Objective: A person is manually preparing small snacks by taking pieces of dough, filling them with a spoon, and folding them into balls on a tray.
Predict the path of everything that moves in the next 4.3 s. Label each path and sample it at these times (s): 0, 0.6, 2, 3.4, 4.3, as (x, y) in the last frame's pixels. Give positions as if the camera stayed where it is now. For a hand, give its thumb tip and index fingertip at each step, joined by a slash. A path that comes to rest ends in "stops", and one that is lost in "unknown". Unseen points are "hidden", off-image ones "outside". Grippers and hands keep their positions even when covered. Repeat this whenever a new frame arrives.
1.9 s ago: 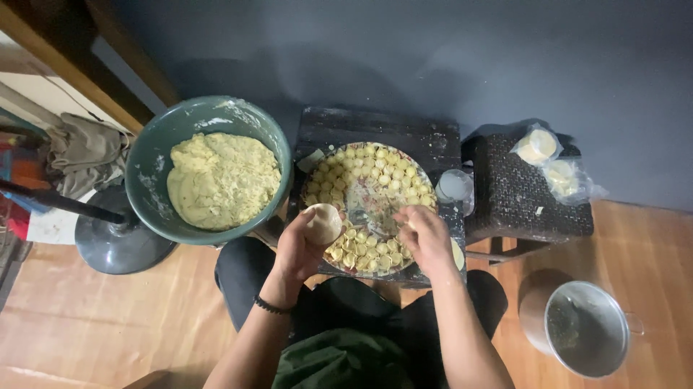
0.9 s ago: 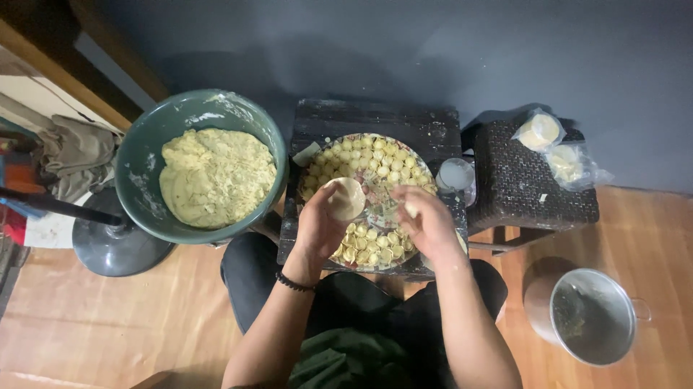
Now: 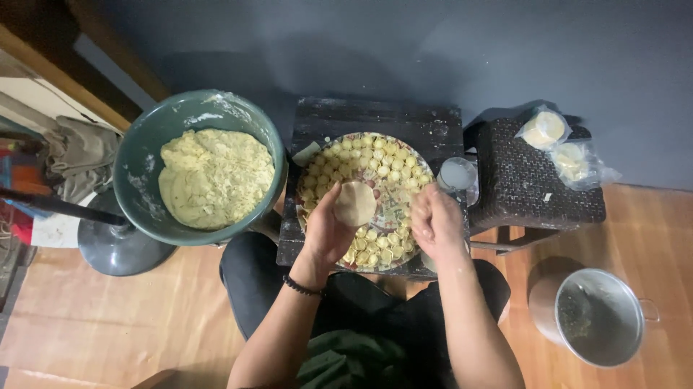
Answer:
right hand: (435, 180)/(426, 210) (419, 195)/(416, 202) (462, 177)/(451, 209) (412, 197)/(404, 186) (422, 192)/(411, 194)

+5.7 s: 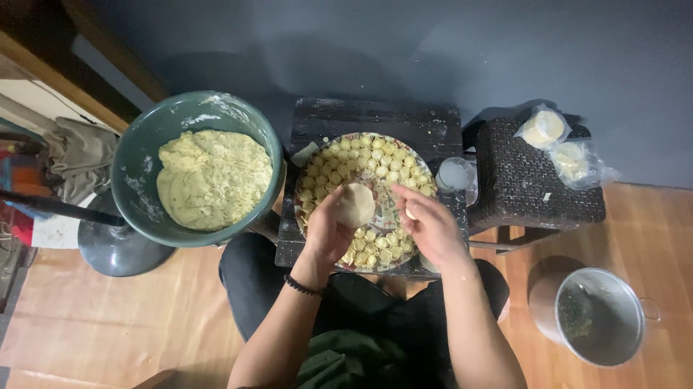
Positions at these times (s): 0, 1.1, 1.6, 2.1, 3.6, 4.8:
round dumpling wrapper: (355, 205) (376, 207) (377, 206) (374, 207) (382, 218) (382, 219)
small ball of dough filling: (412, 212) (374, 223) hidden hidden hidden hidden
left hand: (339, 184)/(351, 189) (380, 198)/(385, 186) (378, 204)/(384, 189) (379, 213)/(382, 187) (388, 220)/(388, 207) (386, 221)/(388, 211)
right hand: (410, 200)/(393, 186) (379, 219)/(381, 199) (377, 221)/(384, 198) (388, 223)/(383, 208) (390, 227)/(396, 219) (395, 225)/(397, 217)

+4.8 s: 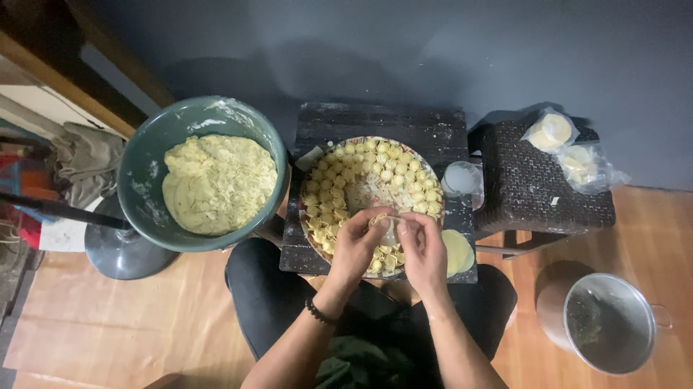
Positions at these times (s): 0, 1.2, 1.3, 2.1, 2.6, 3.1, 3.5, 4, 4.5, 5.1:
round dumpling wrapper: (387, 221) (387, 224) (387, 223) (384, 220) (389, 227) (388, 240) (393, 239) (400, 249) (402, 253) (396, 252)
left hand: (391, 223)/(392, 213) (395, 226)/(397, 215) (394, 226)/(397, 213) (394, 222)/(395, 210) (386, 247)/(387, 214) (387, 263)/(391, 227) (390, 262)/(391, 225) (399, 269)/(403, 236) (420, 278)/(416, 227) (426, 274)/(414, 265)
right hand: (400, 227)/(402, 219) (401, 233)/(398, 222) (401, 232)/(401, 223) (395, 230)/(397, 218) (399, 233)/(401, 224) (404, 243)/(403, 231) (401, 247)/(402, 235) (414, 246)/(411, 241) (419, 247)/(416, 241) (419, 267)/(396, 242)

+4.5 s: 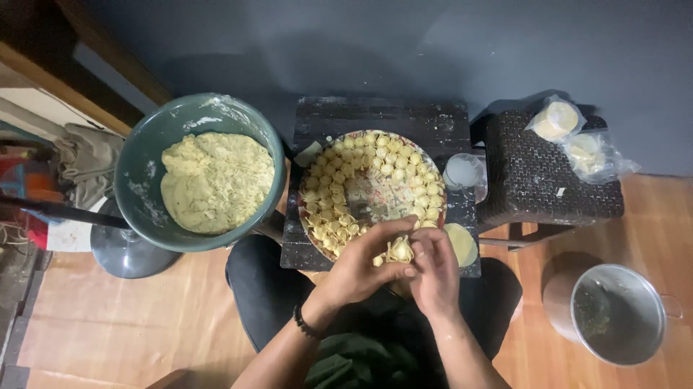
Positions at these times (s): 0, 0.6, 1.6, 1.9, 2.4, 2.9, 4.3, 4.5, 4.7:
round dumpling wrapper: (400, 251) (393, 250) (388, 242) (393, 245) (391, 242) (386, 237) (384, 235) (382, 233) (375, 221)
left hand: (417, 277)/(412, 224) (422, 272)/(410, 263) (426, 268)/(405, 254) (428, 274)/(410, 257) (428, 264)/(407, 256) (420, 247)/(400, 241) (417, 237)/(398, 240) (410, 239)/(400, 233) (398, 224)/(396, 212)
right hand: (417, 244)/(414, 238) (417, 264)/(394, 240) (401, 259)/(391, 242) (411, 268)/(396, 244) (405, 261)/(395, 232) (413, 264)/(394, 237) (415, 267)/(402, 217) (413, 262)/(401, 225) (405, 261)/(394, 229)

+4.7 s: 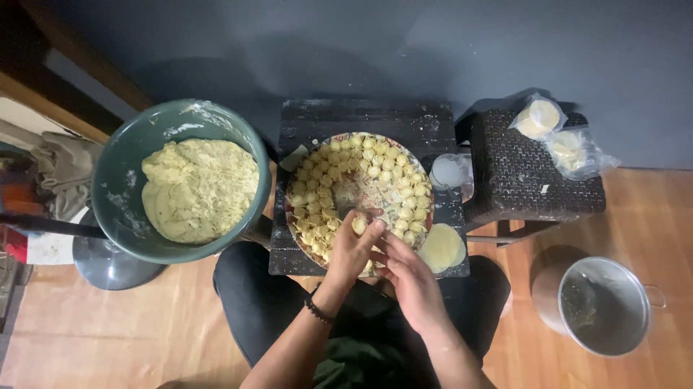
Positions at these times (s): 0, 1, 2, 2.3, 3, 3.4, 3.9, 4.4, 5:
round dumpling wrapper: (361, 224) (391, 188) hidden hidden hidden hidden hidden hidden hidden
round dumpling wrapper: (441, 246) (441, 246) (441, 246) (441, 246) (441, 246) (448, 238) (457, 235) (427, 252) (397, 253)
left hand: (384, 226)/(381, 215) (336, 294)/(349, 291) (343, 300)/(355, 300) (349, 299)/(359, 300) (328, 202)/(359, 197) (452, 299)/(462, 288) (418, 261)/(428, 253) (390, 226)/(413, 227) (395, 238)/(399, 233)
right hand: (392, 264)/(380, 231) (390, 195)/(393, 186) (381, 185)/(387, 181) (376, 187)/(381, 184) (373, 266)/(379, 271) (456, 238)/(470, 222) (467, 229)/(473, 218) (442, 246)/(436, 240) (464, 202)/(481, 175)

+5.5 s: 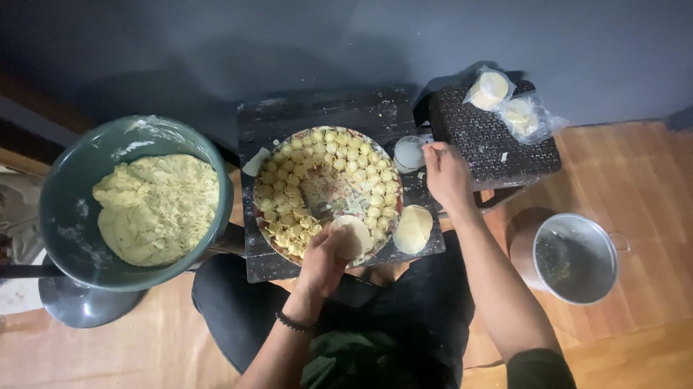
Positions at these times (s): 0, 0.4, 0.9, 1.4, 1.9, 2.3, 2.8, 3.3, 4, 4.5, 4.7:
round dumpling wrapper: (350, 237) (340, 222) (335, 217) (329, 216) (323, 218) (334, 224) (335, 224) (342, 231) (278, 208) (124, 223) (86, 224)
metal spoon: (426, 142) (443, 163) (395, 212) (367, 235) (401, 220) (394, 219) (390, 216) (392, 218) (433, 188) hidden hidden
left hand: (341, 227)/(347, 227) (325, 209)/(335, 207) (305, 208)/(328, 202) (306, 207)/(324, 203) (302, 208)/(324, 196) (312, 216)/(330, 207) (313, 216)/(332, 212) (318, 221)/(338, 218) (251, 204)/(269, 192) (113, 224)/(129, 197) (61, 218)/(83, 208)
right hand: (427, 148)/(424, 152) (467, 168)/(455, 163) (421, 215)/(408, 214) (393, 230)/(379, 234) (433, 222)/(418, 226) (426, 228)/(413, 227) (413, 225)/(403, 225) (426, 222)/(413, 222) (467, 191)/(453, 190) (416, 170)/(427, 153) (306, 200)/(302, 179)

